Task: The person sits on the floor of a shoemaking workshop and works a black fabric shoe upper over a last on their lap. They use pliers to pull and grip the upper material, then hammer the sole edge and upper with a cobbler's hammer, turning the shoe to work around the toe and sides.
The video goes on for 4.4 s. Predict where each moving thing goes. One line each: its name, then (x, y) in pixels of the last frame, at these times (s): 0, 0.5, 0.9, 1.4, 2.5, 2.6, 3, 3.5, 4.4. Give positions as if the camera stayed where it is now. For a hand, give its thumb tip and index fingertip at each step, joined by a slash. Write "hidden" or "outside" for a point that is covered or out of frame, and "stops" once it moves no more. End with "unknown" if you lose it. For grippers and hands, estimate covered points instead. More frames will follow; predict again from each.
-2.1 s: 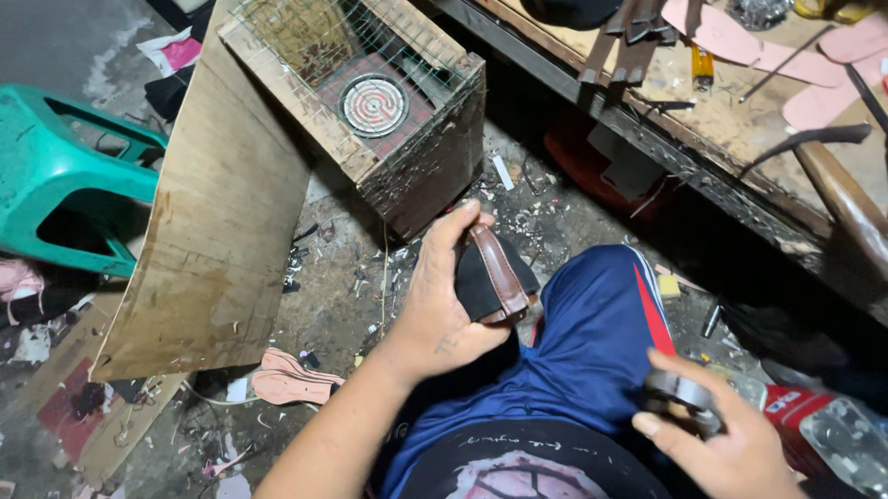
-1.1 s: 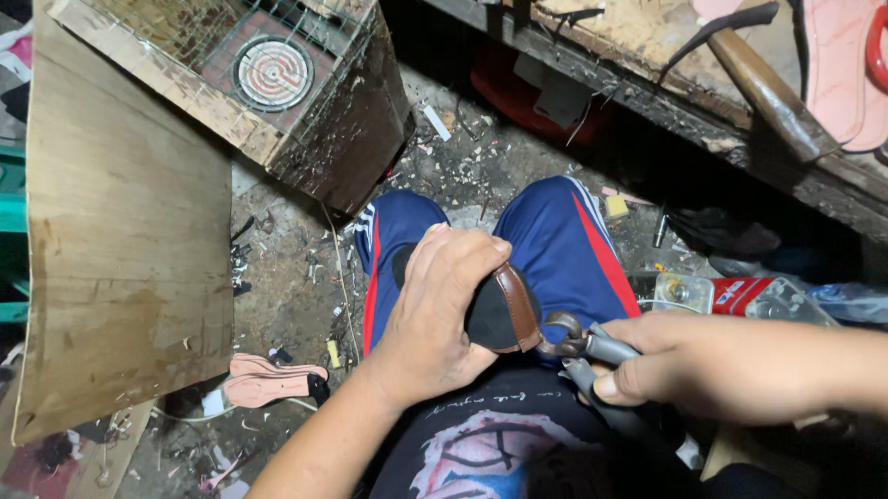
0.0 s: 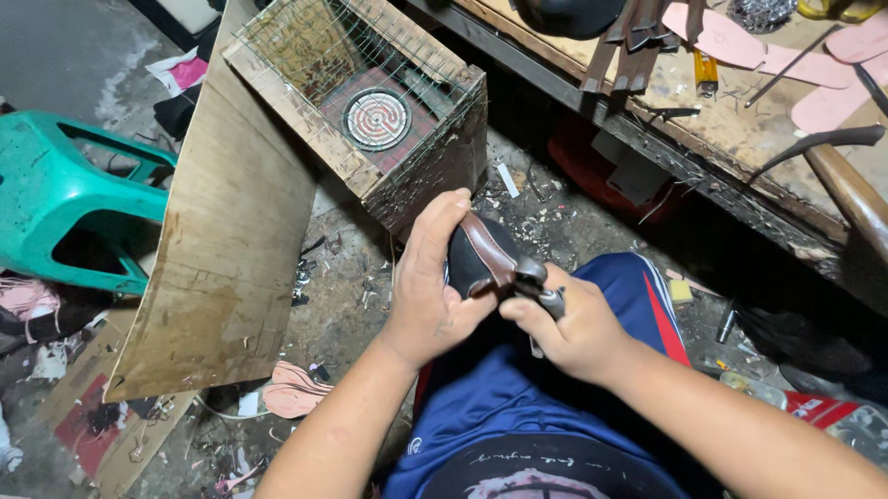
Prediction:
black shoe upper on a last: (481, 256) (510, 250) (542, 272) (569, 250) (480, 244) (485, 256) (506, 302) (499, 258) (536, 267)
metal pliers with gray handles: (541, 294) (586, 317) (614, 339) (616, 303) (550, 347) (543, 347) (597, 389) (543, 319) (593, 335)
left hand: (499, 283)/(462, 201) (524, 276)/(490, 191) (549, 295)/(532, 208) (572, 286)/(551, 188) (489, 277)/(468, 178) (489, 299)/(463, 191) (511, 342)/(519, 236) (504, 292)/(487, 194) (539, 305)/(550, 216)
right hand: (510, 307)/(514, 294) (572, 345)/(553, 301) (591, 367)/(584, 345) (603, 330)/(619, 268) (542, 346)/(526, 353) (540, 349)/(513, 345) (586, 382)/(556, 397) (526, 314)/(528, 292) (563, 330)/(553, 323)

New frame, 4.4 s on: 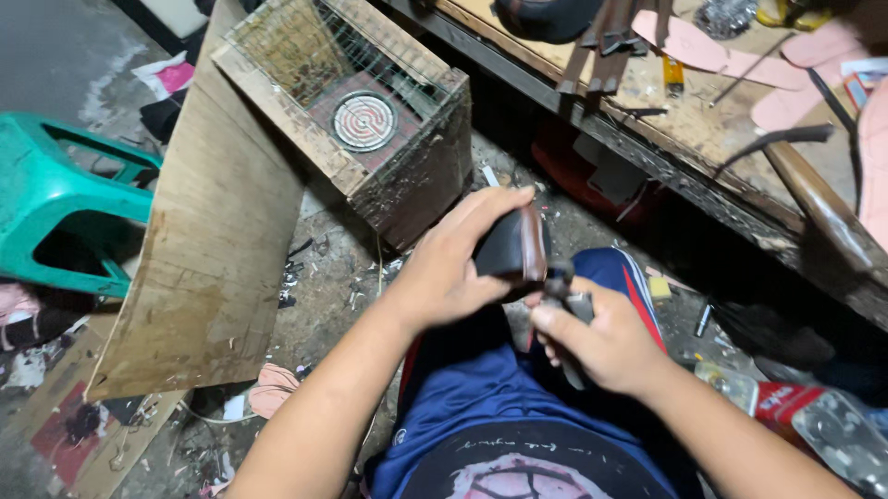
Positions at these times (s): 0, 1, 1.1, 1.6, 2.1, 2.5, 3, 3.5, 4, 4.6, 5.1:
black shoe upper on a last: (511, 249) (570, 274) (571, 275) (565, 282) (558, 279) (555, 279) (572, 331) (513, 351) (553, 422) (532, 295) (585, 293)
metal pliers with gray handles: (566, 316) (656, 361) (651, 368) (631, 407) (625, 439) stops
left hand: (514, 286)/(523, 201) (653, 287)/(647, 260) (652, 288)/(646, 262) (642, 292)/(650, 252) (644, 293)/(649, 259) (640, 294)/(643, 263) (591, 281)/(605, 278) (500, 398)/(511, 318) (534, 464)/(561, 393) (556, 332)/(529, 279) (618, 345)/(572, 271)
right hand: (539, 312)/(530, 306) (663, 327)/(640, 335) (656, 336)/(637, 347) (636, 421)/(636, 375) (652, 302)/(659, 296) (646, 310)/(657, 314) (615, 356)/(612, 314) (568, 395)/(571, 358) (606, 449)/(589, 415) (555, 323)/(574, 274) (602, 332)/(615, 296)

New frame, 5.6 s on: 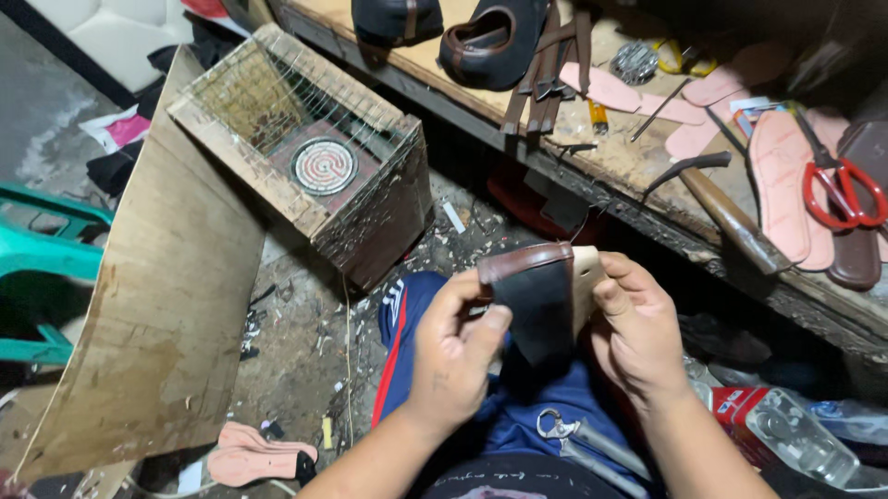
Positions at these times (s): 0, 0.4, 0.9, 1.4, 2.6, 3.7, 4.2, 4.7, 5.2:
black shoe upper on a last: (538, 298) (521, 358) (534, 307) (502, 312) (499, 305) (504, 304) (504, 299) (505, 298) (503, 288)
metal pliers with gray handles: (590, 446) (590, 446) (590, 446) (590, 446) (578, 441) (564, 337) (560, 344) (556, 338) (565, 359)
left hand: (510, 320)/(498, 282) (522, 366)/(517, 315) (499, 310)/(505, 285) (478, 299)/(471, 300) (483, 318)/(485, 284) (522, 314)/(518, 286) (523, 311)/(515, 289) (533, 298)/(513, 293) (536, 289)/(516, 286)
right hand: (601, 287)/(578, 266) (545, 304)/(526, 294) (570, 304)/(567, 266) (524, 284)/(534, 284) (559, 447)/(568, 391) (555, 332)/(569, 323) (569, 345)/(573, 335) (569, 329)/(564, 311) (567, 352)/(570, 341)

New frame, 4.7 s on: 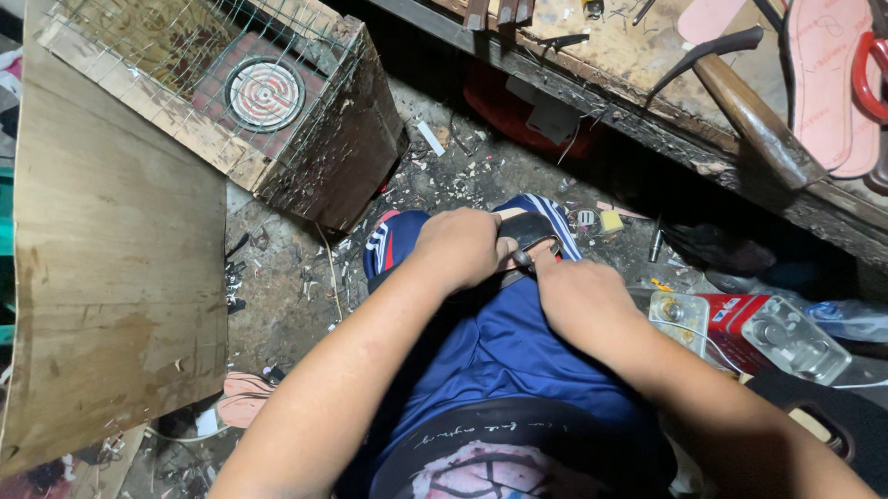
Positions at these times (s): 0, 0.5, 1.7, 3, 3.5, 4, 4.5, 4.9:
black shoe upper on a last: (479, 249) (476, 238) (461, 260) (433, 260) (437, 264) (434, 267) (439, 264) (459, 253)
metal pliers with gray handles: (544, 277) (555, 295) (489, 329) (527, 250) (452, 316) (449, 321) (450, 318) (461, 313)
left hand: (512, 248)/(488, 241) (515, 236)/(492, 233) (438, 329)/(429, 273) (395, 309)/(377, 268) (398, 319)/(401, 281) (393, 319)/(399, 282) (396, 324)/(387, 266) (421, 289)/(407, 239)
right hand: (554, 279)/(549, 256) (553, 306)/(557, 292) (486, 352)/(480, 314) (499, 277)/(510, 240) (444, 339)/(445, 299) (443, 341)/(459, 324) (449, 337)/(461, 322) (470, 321)/(471, 308)

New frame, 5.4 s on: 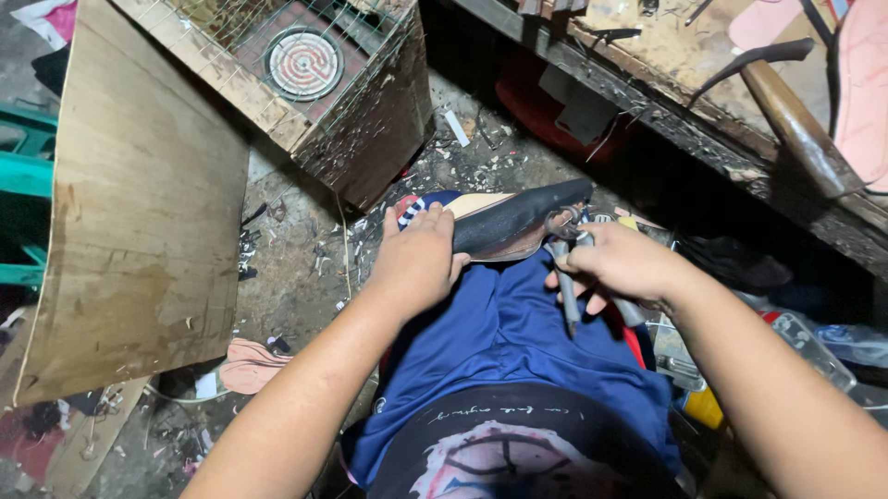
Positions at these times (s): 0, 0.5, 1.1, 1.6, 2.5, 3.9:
black shoe upper on a last: (499, 222) (505, 228) (525, 229) (515, 219) stops
metal pliers with gray handles: (577, 270) (580, 276) (562, 292) (582, 259) (576, 264) (583, 255)
left hand: (462, 260)/(443, 211) (462, 265)/(447, 214) (528, 253)/(540, 200) (512, 247)/(525, 190) (517, 247)/(540, 201) (533, 224)/(537, 188)
right hand: (564, 262)/(553, 260) (561, 273)/(549, 263) (557, 287)/(531, 277) (559, 271)/(560, 231) (573, 280)/(578, 241) (573, 269)/(584, 238)

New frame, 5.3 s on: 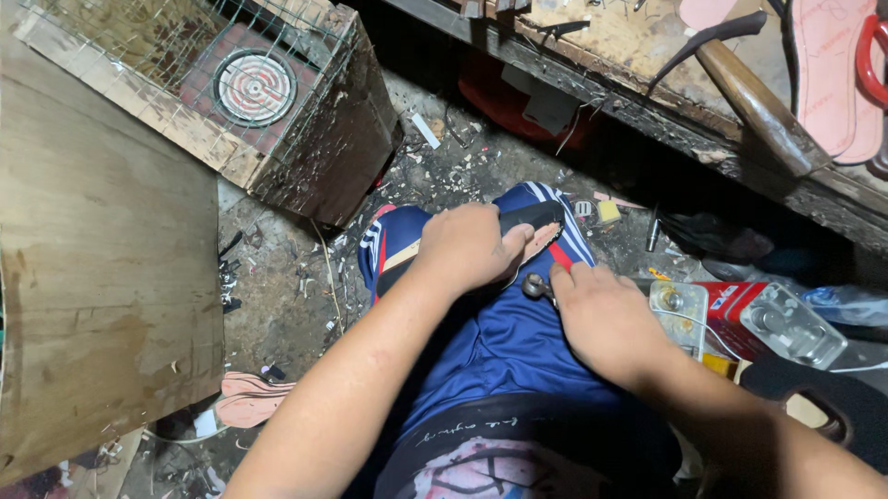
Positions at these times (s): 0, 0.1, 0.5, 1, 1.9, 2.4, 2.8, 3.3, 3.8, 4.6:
metal pliers with gray handles: (562, 298) (560, 305) (544, 317) (504, 305) (527, 301) (536, 287) (543, 279) (555, 305) (570, 345) (570, 345)
cobbler's hammer with wooden handle: (749, 94) (749, 94) (749, 94) (749, 94) (749, 94) (749, 94) (749, 94) (749, 94) (739, 87) (550, 271)
left hand: (528, 231)/(490, 232) (530, 233)/(492, 238) (458, 262)/(465, 227) (445, 299)/(447, 247) (473, 292)/(464, 234) (488, 274)/(467, 223) (501, 255)/(481, 214) (517, 245)/(492, 220) (449, 295)/(436, 238) (419, 268)/(434, 234)
right hand: (569, 306)/(561, 275) (566, 312)/(555, 276) (539, 327)/(533, 281) (513, 312)/(527, 299) (547, 303)/(552, 295) (560, 289)/(561, 273) (559, 282)/(563, 266) (565, 314)/(563, 276) (722, 127)/(783, 92) (519, 288)/(520, 254)

